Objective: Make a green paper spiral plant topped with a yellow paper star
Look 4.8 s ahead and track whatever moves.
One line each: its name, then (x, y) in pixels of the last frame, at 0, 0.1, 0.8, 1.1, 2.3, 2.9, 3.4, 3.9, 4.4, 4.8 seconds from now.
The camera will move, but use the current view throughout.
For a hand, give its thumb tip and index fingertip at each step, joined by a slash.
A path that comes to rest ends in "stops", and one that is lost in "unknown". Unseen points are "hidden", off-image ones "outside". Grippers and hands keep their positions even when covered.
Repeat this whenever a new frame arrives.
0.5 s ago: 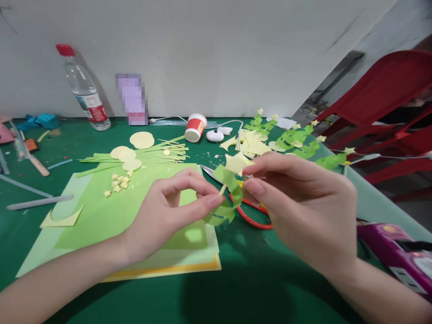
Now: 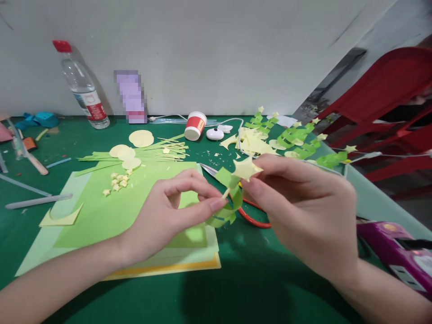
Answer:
left hand: (225, 202)/(224, 210) (225, 201)/(222, 209) (219, 194)/(215, 203) (220, 195)/(215, 202) (221, 198)/(220, 206) (226, 201)/(223, 212) (219, 193)/(216, 204) (218, 193)/(217, 202) (228, 203)/(221, 212) (224, 199)/(219, 208)
right hand: (240, 182)/(246, 189) (239, 180)/(245, 191) (296, 124)/(306, 142) (246, 175)/(253, 166) (241, 177)/(241, 177) (234, 184)/(240, 189) unknown

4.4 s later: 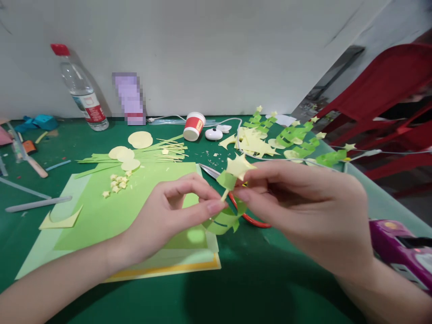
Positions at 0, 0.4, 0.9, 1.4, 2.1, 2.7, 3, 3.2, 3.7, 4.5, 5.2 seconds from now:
green paper spiral on a stick with yellow star: (226, 193) (223, 192) (220, 190) (221, 188) (220, 188) (213, 181) (208, 177) (207, 176) (213, 183) (213, 189) (214, 188)
left hand: (225, 204)/(219, 213) (222, 199)/(216, 209) (219, 197)/(215, 206) (215, 198)/(212, 205) (219, 195)/(213, 209) (209, 184)/(206, 196) (203, 181)/(202, 191) (202, 181)/(200, 191) (203, 185)/(201, 197) (213, 189)/(205, 205) (212, 189)/(204, 204)
right hand: (232, 189)/(235, 193) (288, 154)/(294, 169) (291, 138)/(285, 138) (285, 227)/(282, 223) (225, 199)/(219, 186) (292, 132)/(299, 149) (292, 121)/(303, 132) (251, 148)/(258, 149) (226, 183)/(222, 181) (220, 201)/(218, 186) (243, 166)/(241, 176)

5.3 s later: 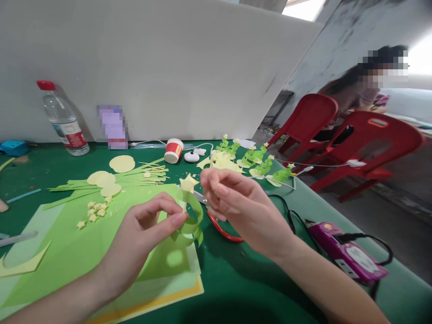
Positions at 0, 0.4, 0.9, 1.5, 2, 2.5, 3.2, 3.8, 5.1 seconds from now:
green paper spiral on a stick with yellow star: (187, 212) (183, 207) (182, 206) (226, 286) (225, 280) (224, 273) (179, 197) (178, 197) (174, 192)
left hand: (185, 212)/(180, 226) (182, 208)/(178, 220) (181, 205)/(177, 218) (224, 285)/(219, 298) unknown
right hand: (212, 186)/(214, 195) (221, 176)/(225, 185) (209, 184)/(213, 189) (216, 182)/(225, 182) (242, 148)/(243, 140) (237, 149)/(239, 152) (211, 169)/(209, 170) (210, 168)/(209, 170) (213, 173)/(206, 171)

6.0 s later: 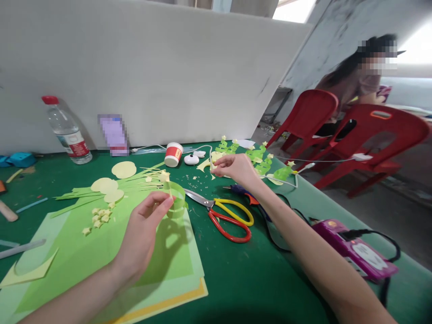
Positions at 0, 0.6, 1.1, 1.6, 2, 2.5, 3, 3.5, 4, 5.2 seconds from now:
green paper spiral on a stick with yellow star: (172, 195) (174, 191) (173, 193) (171, 191) (186, 203) (188, 205) stops
left hand: (171, 196)/(171, 198) (172, 197)/(173, 200) (173, 195)/(173, 199) (173, 194)/(172, 199) (183, 208)/(184, 214) (185, 211)/(187, 215) (188, 216)/(185, 207) (188, 217)/(179, 219) (190, 218)/(187, 221) (191, 216)/(191, 225)
right hand: (211, 169)/(214, 168) (212, 173)/(206, 165) (208, 179)/(203, 169) (205, 166)/(207, 171) (189, 203)/(191, 200) (191, 204)/(192, 206) (193, 196)/(197, 201) (191, 203)/(197, 206) (189, 204)/(197, 203) (188, 201)/(196, 204)

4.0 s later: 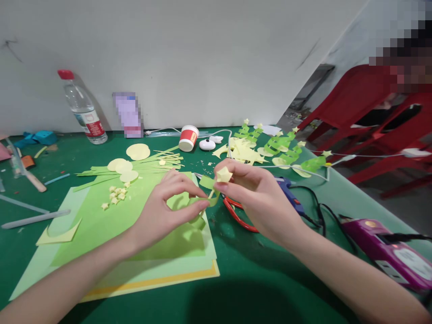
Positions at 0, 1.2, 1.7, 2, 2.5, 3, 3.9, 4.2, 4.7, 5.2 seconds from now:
green paper spiral on a stick with yellow star: (211, 192) (209, 192) (211, 192) (210, 195) (209, 194) (199, 204) (200, 210) stops
blue hot glue gun: (288, 192) (288, 192) (288, 192) (288, 192) (288, 192) (279, 186) (296, 180) (266, 197) (267, 201) (269, 202)
left hand: (209, 203)/(206, 205) (210, 201)/(209, 210) (211, 204)/(204, 207) (214, 209)/(199, 212) (213, 210)/(209, 214) (205, 217)/(200, 218) (206, 222)/(202, 220) (206, 223)/(205, 225) stops
right hand: (210, 188)/(219, 188) (208, 185)/(217, 189) (210, 181)/(216, 188) (210, 182)/(217, 188) (209, 178)/(215, 182) (264, 185)/(264, 179) (270, 205)/(288, 196) (248, 215)/(267, 218) (247, 217)/(277, 228) (251, 219)/(281, 231)

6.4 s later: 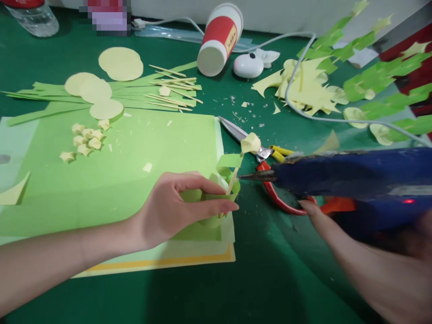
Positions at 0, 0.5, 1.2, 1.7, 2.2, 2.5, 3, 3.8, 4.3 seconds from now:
green paper spiral on a stick with yellow star: (229, 183) (230, 183) (225, 177) (221, 143) hidden hidden hidden hidden hidden
blue hot glue gun: hidden hidden (431, 141) (336, 144) outside stops
left hand: (236, 207)/(232, 202) (235, 210)/(236, 203) (232, 206)/(230, 206) (249, 176)/(222, 180) unknown

